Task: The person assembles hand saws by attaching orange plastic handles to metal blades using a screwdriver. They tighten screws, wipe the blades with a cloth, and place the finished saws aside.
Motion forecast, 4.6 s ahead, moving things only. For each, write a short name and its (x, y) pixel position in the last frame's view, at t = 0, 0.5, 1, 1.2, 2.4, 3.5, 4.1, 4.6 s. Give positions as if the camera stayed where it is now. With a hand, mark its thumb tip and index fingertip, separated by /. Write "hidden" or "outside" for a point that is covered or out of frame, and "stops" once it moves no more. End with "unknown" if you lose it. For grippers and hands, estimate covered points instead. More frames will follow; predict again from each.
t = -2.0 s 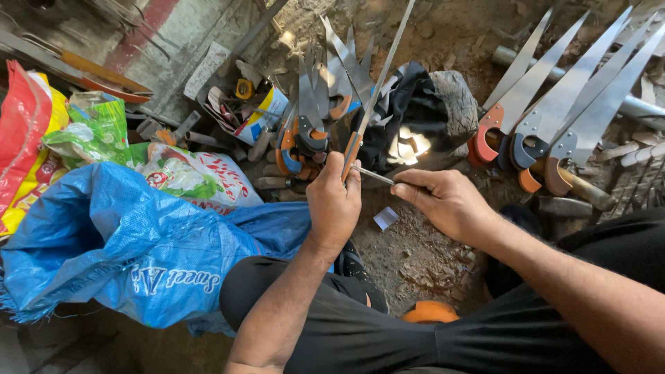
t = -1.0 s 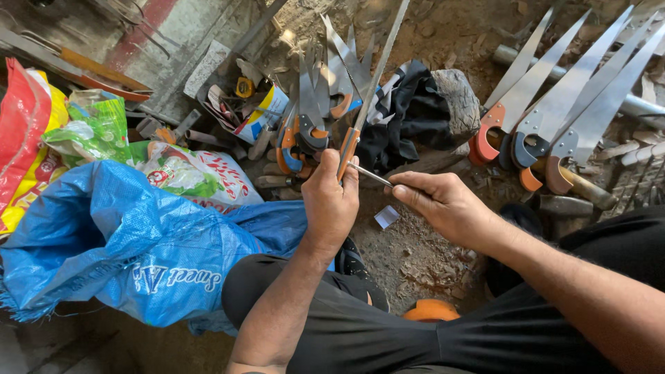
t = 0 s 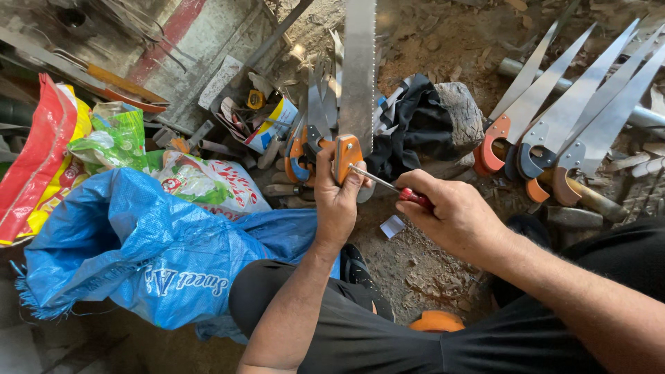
hand saw with orange and grey handle: (357, 91) (316, 91) (351, 117) (351, 113) (369, 123) stops
red-handled screwdriver: (401, 191) (412, 176) (409, 187) (404, 191) (405, 187) (410, 195) (407, 188) (408, 187)
left hand: (360, 168)/(348, 146) (345, 155)/(358, 154) (367, 165)/(363, 151) (363, 164)/(358, 157) (364, 170)/(352, 164) stops
right hand: (398, 210)/(399, 187) (413, 190)/(409, 166) (418, 203)/(413, 177) (415, 207)/(408, 183) (410, 202)/(404, 182) (404, 201)/(402, 189) (405, 202)/(403, 186) (409, 202)/(405, 183)

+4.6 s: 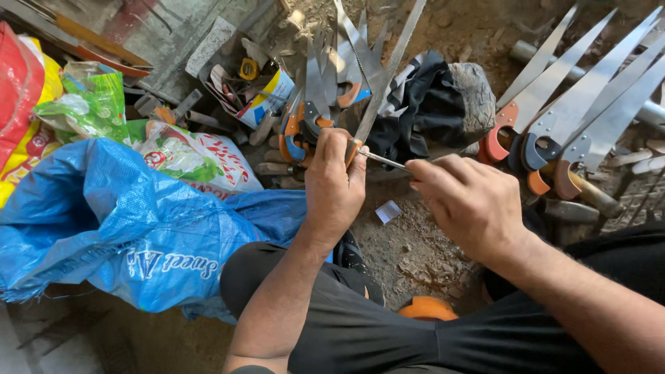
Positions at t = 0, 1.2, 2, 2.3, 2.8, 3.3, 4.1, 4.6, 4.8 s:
hand saw with orange and grey handle: (375, 102) (383, 91) (387, 98) (380, 96) (387, 99) (380, 84) (384, 105) (366, 94) (302, 90)
red-handled screwdriver: hidden (422, 185) (434, 188) (425, 211) (430, 186) (401, 249) (408, 207) (409, 226) (419, 221)
left hand: (365, 149)/(352, 142) (363, 150)/(356, 144) (366, 152)/(358, 142) (366, 152)/(355, 146) (365, 152)/(360, 144) (366, 152)/(354, 145) (364, 156)/(360, 149) (348, 136)/(338, 135) (326, 125)/(314, 121)
right hand: (415, 188)/(412, 167) (406, 183)/(400, 172) (410, 178)/(401, 176) (411, 187)/(405, 164) (407, 181)/(402, 174) (413, 183)/(409, 159) (406, 188)/(405, 177) (405, 185)/(401, 176) (429, 197)/(435, 194)

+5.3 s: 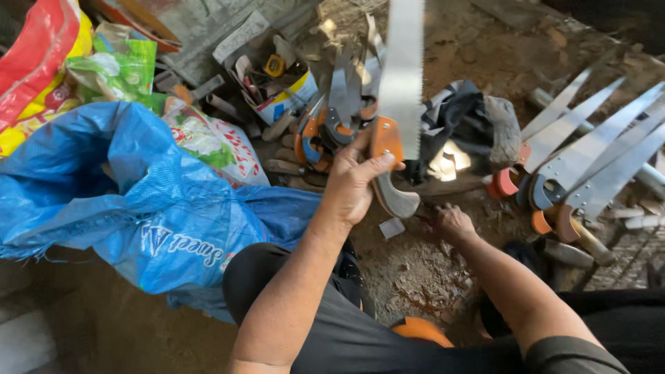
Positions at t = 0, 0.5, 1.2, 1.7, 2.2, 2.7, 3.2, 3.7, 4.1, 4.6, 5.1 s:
hand saw with orange and grey handle: (399, 88) (411, 80) (439, 70) (490, 98) (499, 112) (500, 110) (502, 120) (502, 118) (501, 121) (502, 118) (502, 127)
small thin metal file: hidden hidden (568, 146) (492, 173) (486, 183) (496, 170) (496, 179) (487, 180) (485, 184) (495, 170) (486, 185)
left hand: (390, 155)/(390, 126) (379, 132)/(395, 117) (416, 174)/(421, 123) (442, 203)/(447, 148) (446, 212)/(453, 156) stops
right hand: (432, 227)/(433, 205) (439, 220)/(439, 206) (556, 159)/(549, 138) (492, 183)/(488, 164) (491, 185)/(482, 174) (494, 187)/(487, 170) (503, 189)/(490, 169) (494, 187)/(485, 171) stops

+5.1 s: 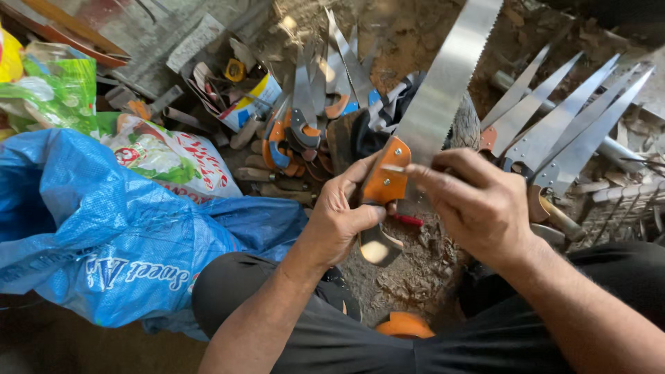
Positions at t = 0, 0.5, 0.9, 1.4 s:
hand saw with orange and grey handle: (429, 109) (418, 96) (418, 97) (426, 100)
small thin metal file: (419, 172) (418, 155) (413, 164) (421, 161)

